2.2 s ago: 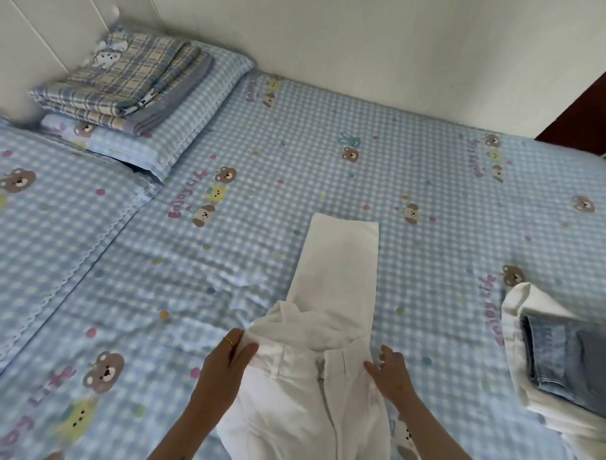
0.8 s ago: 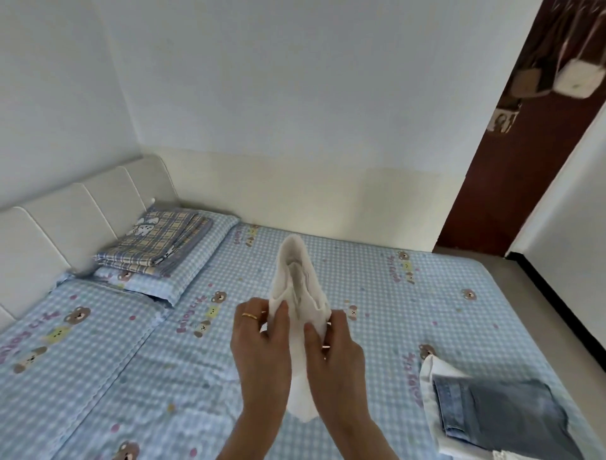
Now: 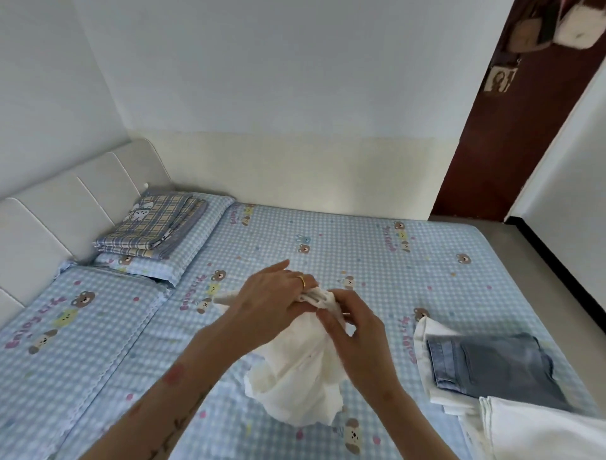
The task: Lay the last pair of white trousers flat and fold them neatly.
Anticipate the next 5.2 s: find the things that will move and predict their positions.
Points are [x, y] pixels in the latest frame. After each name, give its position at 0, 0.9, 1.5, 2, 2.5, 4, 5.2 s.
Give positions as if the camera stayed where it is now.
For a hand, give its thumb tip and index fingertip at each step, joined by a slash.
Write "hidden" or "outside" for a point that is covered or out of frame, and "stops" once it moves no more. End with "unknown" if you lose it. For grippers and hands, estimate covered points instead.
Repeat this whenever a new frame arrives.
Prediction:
white trousers: [298, 365] [357, 358] [333, 373] [312, 386] [220, 404] [239, 415] [246, 426]
left hand: [320, 300]/[319, 286] [325, 279]/[336, 259] unknown
right hand: [318, 313]/[323, 300] [397, 360]/[405, 322] unknown

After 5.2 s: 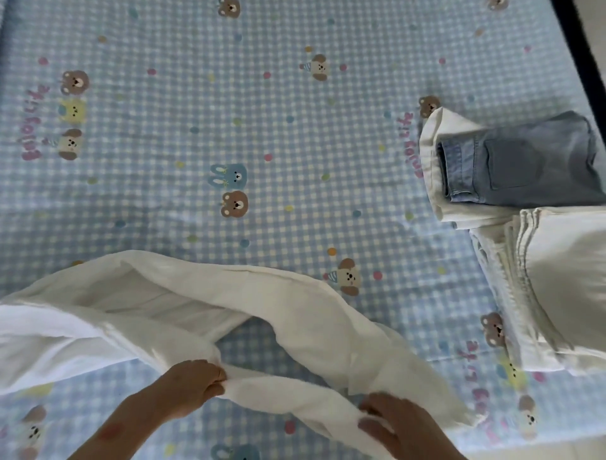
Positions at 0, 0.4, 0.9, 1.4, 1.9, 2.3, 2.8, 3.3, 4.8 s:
white trousers: [204, 318] [247, 337] [259, 307] [286, 258] [343, 240] [359, 202] [360, 206] [369, 244] [277, 258]
left hand: [231, 379]/[233, 373] [253, 275]/[258, 256] [255, 233]/[258, 234] [251, 202]/[248, 203] [415, 175]/[412, 173] [424, 131]/[434, 134] [417, 131]/[420, 135] [398, 172]/[398, 159] [237, 230]/[238, 224]
right hand: [355, 423]/[360, 410] [345, 331]/[363, 314] [411, 275]/[408, 268] [424, 178]/[425, 172] [409, 207]/[406, 195] [427, 185]/[397, 188] [424, 215]/[420, 214] [449, 247]/[459, 242] [399, 285]/[395, 263]

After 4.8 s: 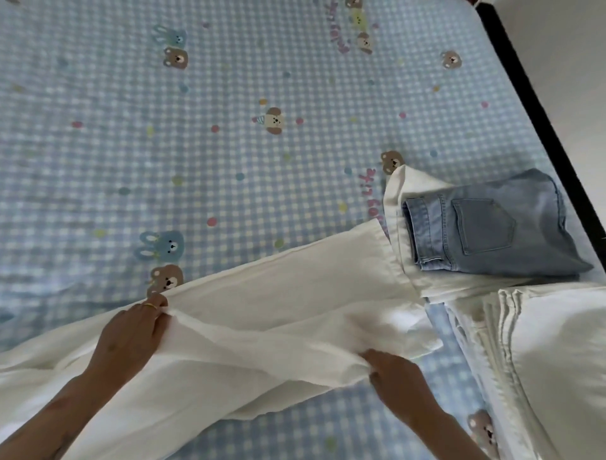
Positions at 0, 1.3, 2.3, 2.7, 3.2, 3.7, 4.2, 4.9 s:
white trousers: [213, 356] [323, 314] [170, 358] [88, 390] [89, 367] [53, 394] [149, 374] [257, 332]
left hand: [160, 321]/[162, 314] [332, 234]/[328, 235] outside outside outside outside outside outside/[61, 447]
right hand: [366, 386]/[359, 355] [437, 329]/[438, 329] [92, 359]/[78, 346] [40, 323]/[54, 325] [4, 416]/[6, 378] outside outside [212, 363]/[224, 353]

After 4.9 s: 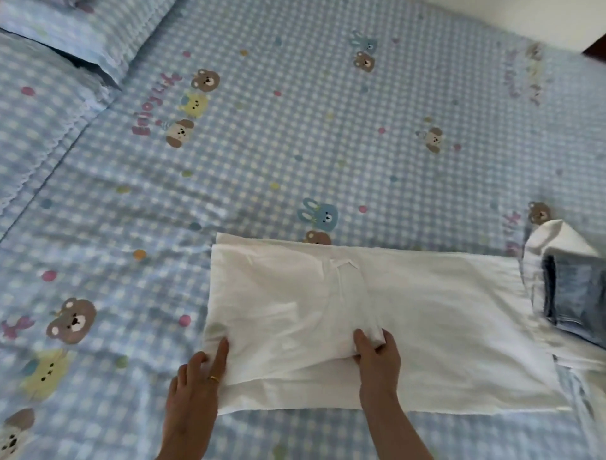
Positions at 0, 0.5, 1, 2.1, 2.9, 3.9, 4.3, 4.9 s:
white trousers: [365, 322] [373, 326] [373, 326] [423, 322] [299, 327] [556, 323] outside outside
left hand: [204, 391]/[222, 347] [225, 348]/[239, 312] [295, 290]/[277, 274] [485, 250]/[498, 248] [214, 263]/[217, 238] [508, 278]/[493, 275] outside outside
right hand: [356, 331]/[364, 327] [370, 330]/[379, 314] [346, 320]/[351, 295] [561, 389]/[578, 365] [283, 333]/[290, 318] outside outside outside

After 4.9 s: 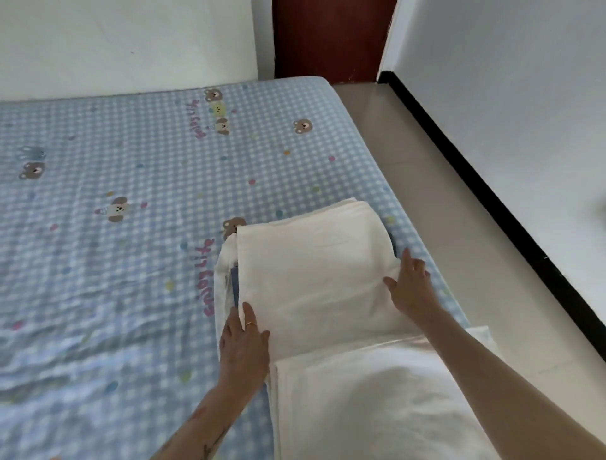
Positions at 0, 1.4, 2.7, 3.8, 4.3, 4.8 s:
white trousers: [317, 285] [388, 253] [323, 255] [276, 112] [276, 137] [250, 133]
stack of folded jeans and white trousers: [227, 285] [227, 285] [237, 236] hidden [219, 68] [223, 61]
left hand: [263, 325]/[240, 298] [453, 376]/[406, 349] [327, 267]/[329, 298] [266, 95]/[263, 106] [280, 116]/[277, 132] [359, 183]/[359, 186]
right hand: [389, 274]/[410, 249] [470, 301]/[438, 302] [316, 226]/[308, 226] [258, 62]/[255, 70] [269, 95]/[266, 89] [304, 125]/[288, 128]

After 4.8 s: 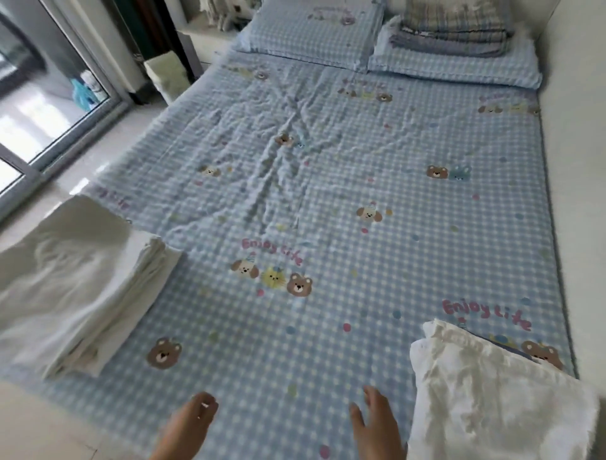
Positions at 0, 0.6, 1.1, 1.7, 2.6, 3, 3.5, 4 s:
stack of folded cream trousers: [71, 289] [71, 289] [71, 289] [85, 278] [73, 265] [139, 282] [353, 359] [353, 361]
left hand: [217, 403]/[217, 403] [15, 260]/[18, 247] [51, 263]/[46, 240] [40, 257]/[58, 260] [26, 246]/[43, 247] [92, 252]/[104, 245] [304, 321]/[296, 308] [320, 340]/[305, 329]
right hand: [352, 412]/[365, 390] [60, 276]/[90, 254] [87, 281]/[114, 261] [122, 281]/[152, 289] [111, 262]/[143, 275] [192, 283]/[218, 294] [427, 363]/[447, 377] [402, 367]/[413, 379]

